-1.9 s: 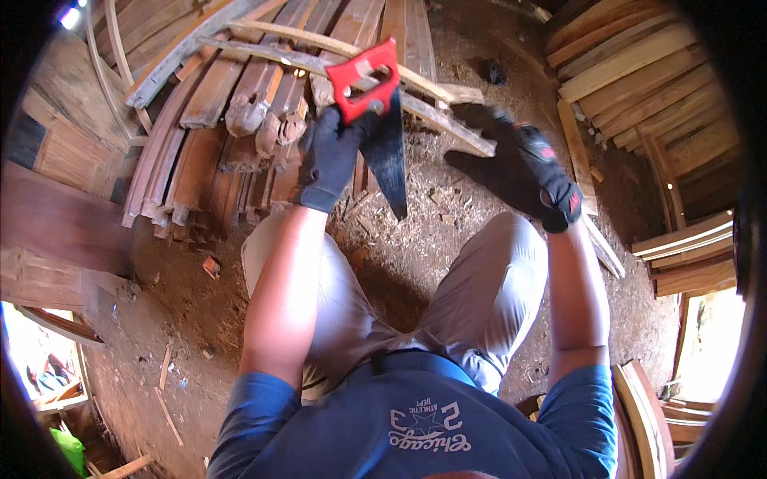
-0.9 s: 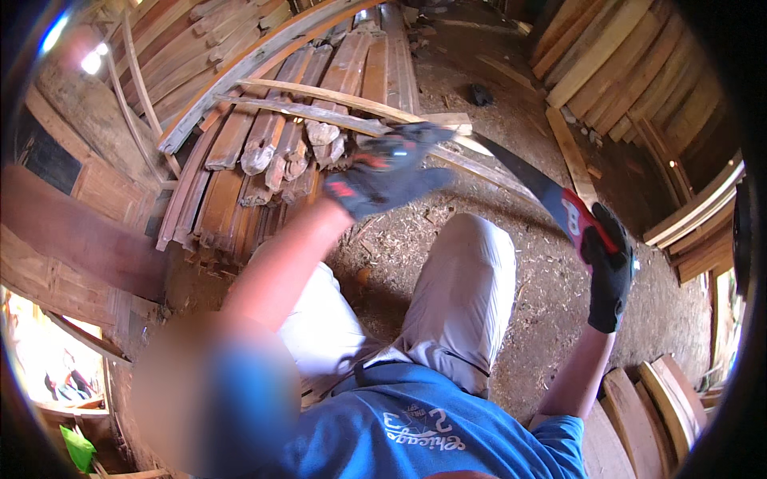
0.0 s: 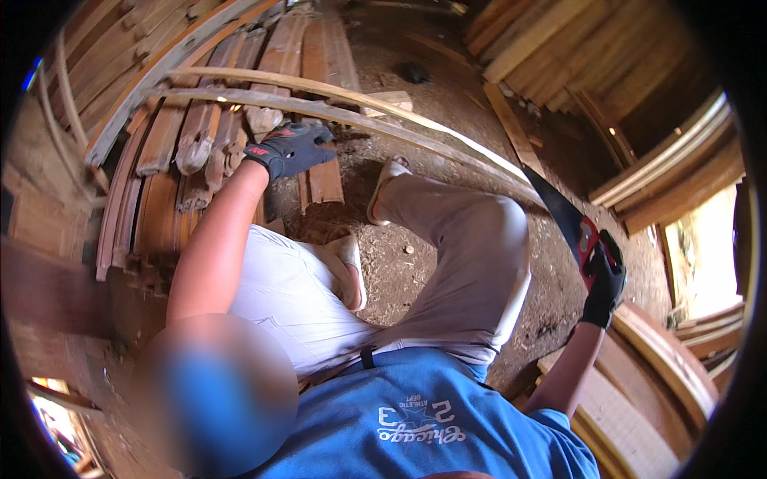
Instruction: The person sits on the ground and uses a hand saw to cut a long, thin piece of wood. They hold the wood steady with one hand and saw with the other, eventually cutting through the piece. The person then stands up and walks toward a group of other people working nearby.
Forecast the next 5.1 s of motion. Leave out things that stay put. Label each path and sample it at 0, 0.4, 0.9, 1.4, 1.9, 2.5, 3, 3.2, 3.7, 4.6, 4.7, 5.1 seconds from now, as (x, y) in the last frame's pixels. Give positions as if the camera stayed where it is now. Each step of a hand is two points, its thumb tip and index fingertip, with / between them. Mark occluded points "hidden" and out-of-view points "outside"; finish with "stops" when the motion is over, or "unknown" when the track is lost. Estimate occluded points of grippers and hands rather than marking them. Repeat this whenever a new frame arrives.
hand saw with red handle: (568, 219) (519, 173) (520, 188) (574, 220) (586, 252) (571, 243) (554, 240) (553, 238) (542, 234) (551, 249) (549, 251) (541, 234)
long thin wood strip with a weathered grey side: (378, 127) (378, 127) (347, 120) (394, 106) (399, 21) (363, 51) (416, 89) stops
long thin pale wood strip with a rough tapered end: (389, 109) (389, 109) (389, 109) (389, 109) (389, 109) (389, 109) (368, 94) (368, 96) (366, 109) (388, 146) (394, 150) (394, 150)
left hand: (333, 155)/(326, 136) (301, 152)/(295, 137) (347, 139)/(349, 111) (339, 94)/(340, 80) (329, 32)/(327, 9) (338, 57)/(329, 39) (344, 100)/(334, 83) (346, 104)/(338, 85) (346, 113)/(339, 97) (358, 119)/(348, 105) (345, 108)/(335, 92) (313, 92)/(310, 71)
right hand: (600, 246)/(604, 235) (556, 197)/(560, 186) (554, 224)/(557, 214) (587, 259)/(597, 252) (594, 286)/(602, 277) (587, 272)/(595, 267) (575, 269)/(578, 264) (574, 264)/(577, 260) (565, 265)/(568, 259) (562, 272)/(568, 269) (562, 271)/(567, 269) (555, 250)/(559, 249)

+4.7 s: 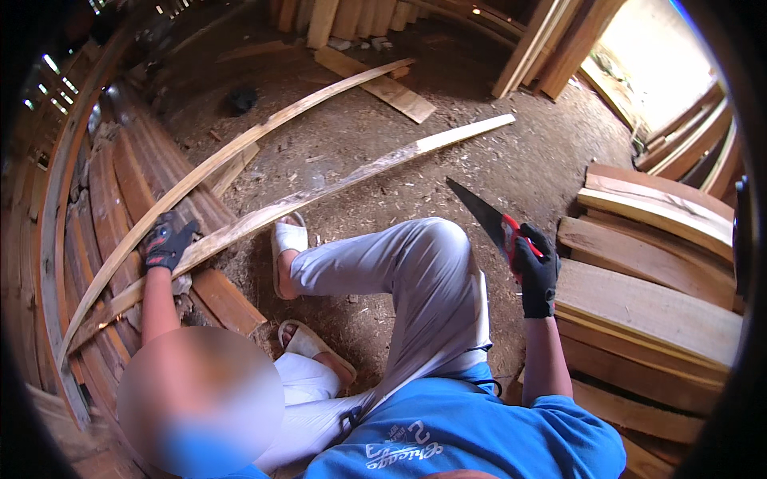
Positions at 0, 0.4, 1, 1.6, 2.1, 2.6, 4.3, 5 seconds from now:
hand saw with red handle: (494, 223) (474, 212) (473, 210) (505, 219) (465, 199) (358, 227) (305, 283) (354, 324)
long thin pale wood strip with a rough tapered end: (266, 216) (266, 216) (270, 205) (237, 203) (179, 274) (186, 302) (180, 280) (173, 312)
left hand: (190, 227)/(172, 215) (157, 230)/(138, 213) (245, 235)/(231, 226) (196, 259)/(171, 242) (111, 360)/(93, 356) (114, 371)/(112, 369) (162, 306)/(160, 301) (165, 359)/(152, 341)
right hand: (520, 241)/(524, 229) (501, 226)/(504, 214) (502, 231)/(504, 217) (527, 241)/(528, 226) (501, 227)/(500, 207) (409, 258)/(408, 231) (359, 328)/(350, 297) (389, 292)/(383, 272)

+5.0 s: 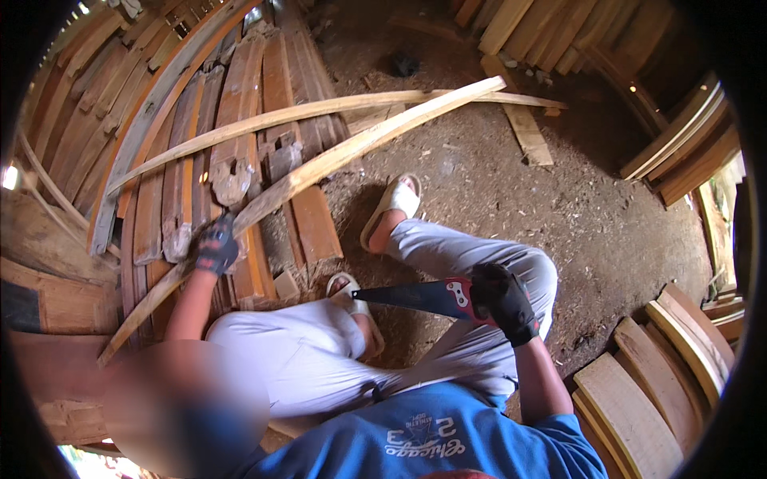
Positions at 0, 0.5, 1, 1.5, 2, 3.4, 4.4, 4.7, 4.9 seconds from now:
hand saw with red handle: (431, 297) (422, 262) (422, 262) (422, 262) (422, 262) (422, 262) (450, 232) (453, 220) (440, 226)
long thin pale wood strip with a rough tapered end: (264, 204) (339, 242) (320, 237) (330, 236) (326, 247) (277, 258) (269, 246) (274, 234) (270, 231)
left hand: (231, 236)/(229, 215) (186, 283)/(184, 275) (177, 293)/(167, 279) (185, 280)/(178, 271) (185, 281)/(183, 273) (390, 240)/(380, 215) (371, 220)/(365, 207) (382, 212)/(372, 192) (378, 205)/(365, 185)
right hand: (480, 284)/(481, 266) (598, 234)/(559, 202) (570, 224)/(550, 220) (577, 212)/(558, 204) (570, 218)/(571, 197) (533, 196)/(521, 200) (474, 235)/(470, 232) (491, 230)/(495, 220) (478, 230)/(480, 228)

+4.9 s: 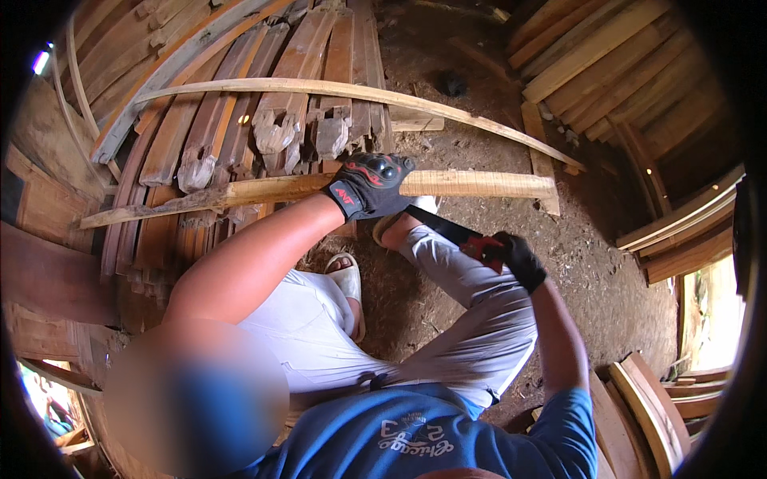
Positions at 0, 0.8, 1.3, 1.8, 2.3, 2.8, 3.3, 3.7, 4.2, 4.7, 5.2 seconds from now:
hand saw with red handle: (455, 234) (518, 237) (432, 200) (429, 213) (426, 196) (376, 182) (426, 187) (438, 194) (431, 209) (435, 218) (434, 215)
long thin pale wood strip with a rough tapered end: (300, 188) (287, 178) (282, 183) (280, 182) (277, 179) (277, 179) (277, 179) (291, 178) (288, 181) (288, 183) (295, 182)
left hand: (415, 196)/(406, 173) (383, 183)/(379, 165) (375, 186)/(370, 169) (375, 184)/(372, 166) (356, 114)/(379, 131) (344, 109)/(346, 121) (386, 142)/(384, 130) (394, 191)/(384, 166) (389, 181)/(386, 169) stops
right hand: (488, 247)/(488, 247) (559, 313)/(555, 310) (452, 249)/(453, 248) (447, 257)/(459, 233) (500, 249)/(490, 234) (385, 295)/(389, 259) (434, 258)/(446, 220) (450, 245)/(462, 221) (444, 265)/(456, 239) (452, 272)/(461, 250) (442, 272)/(452, 243)

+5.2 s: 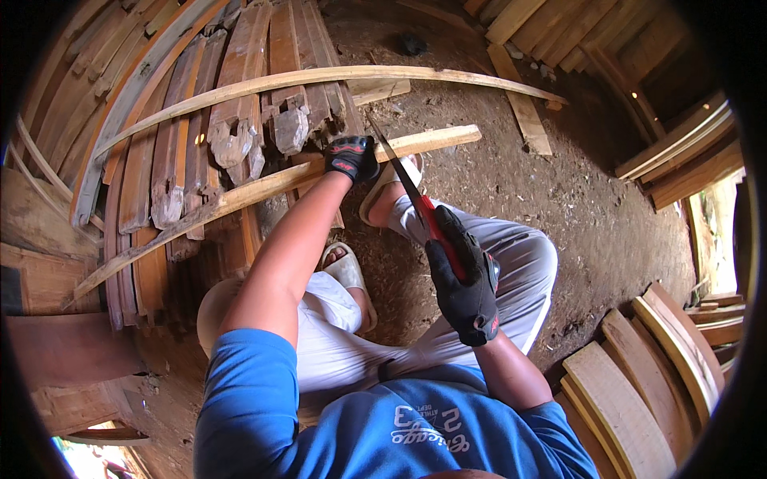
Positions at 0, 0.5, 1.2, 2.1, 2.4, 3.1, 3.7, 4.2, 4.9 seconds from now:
hand saw with red handle: (412, 192) (412, 188) (410, 158) (425, 194) (423, 170) (402, 202) (418, 201) (434, 219) (434, 225)
long thin pale wood strip with a rough tapered end: (270, 184) (269, 184) (280, 196) (274, 200) (280, 200) (262, 223) (280, 220) (285, 223) (286, 226)
left hand: (372, 156)/(366, 149) (374, 156)/(367, 146) (392, 168)/(390, 164) (394, 163)/(390, 162) (399, 171)/(398, 163) (378, 205)/(375, 203) (392, 210)/(389, 202) stops
right hand: (436, 250)/(441, 216) (441, 243)/(446, 213) (429, 193)/(434, 170) (456, 241)/(460, 213) (453, 212)/(457, 190) (422, 225)/(425, 211) (429, 225)/(430, 208) (459, 244)/(461, 230) (461, 258)/(463, 242)

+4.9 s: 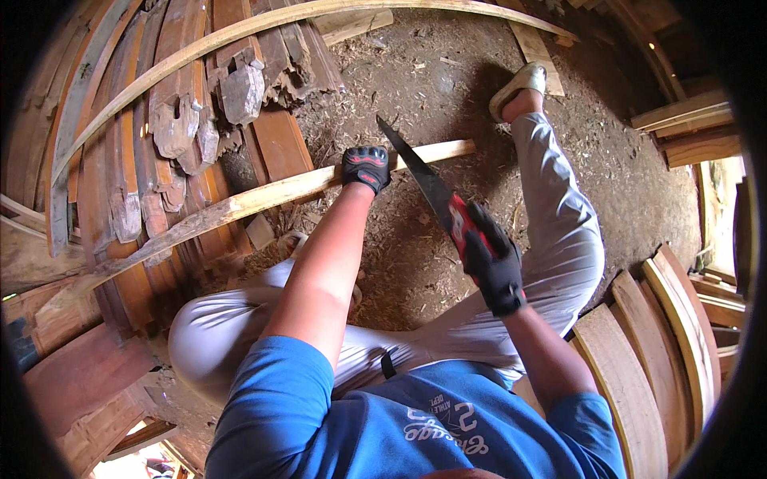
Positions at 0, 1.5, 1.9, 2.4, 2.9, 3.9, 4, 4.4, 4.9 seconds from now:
hand saw with red handle: (436, 192) (419, 160) (435, 192) (418, 158) (412, 147) (424, 159) (423, 160) (425, 164) (430, 166)
right hand: (471, 235)/(473, 211) (444, 193)/(446, 172) (469, 237)/(468, 212) (443, 190)/(447, 167) (439, 164)/(437, 150) (457, 183)/(456, 168) (456, 185)/(454, 171) (461, 188)/(460, 172) (471, 187)/(467, 172)

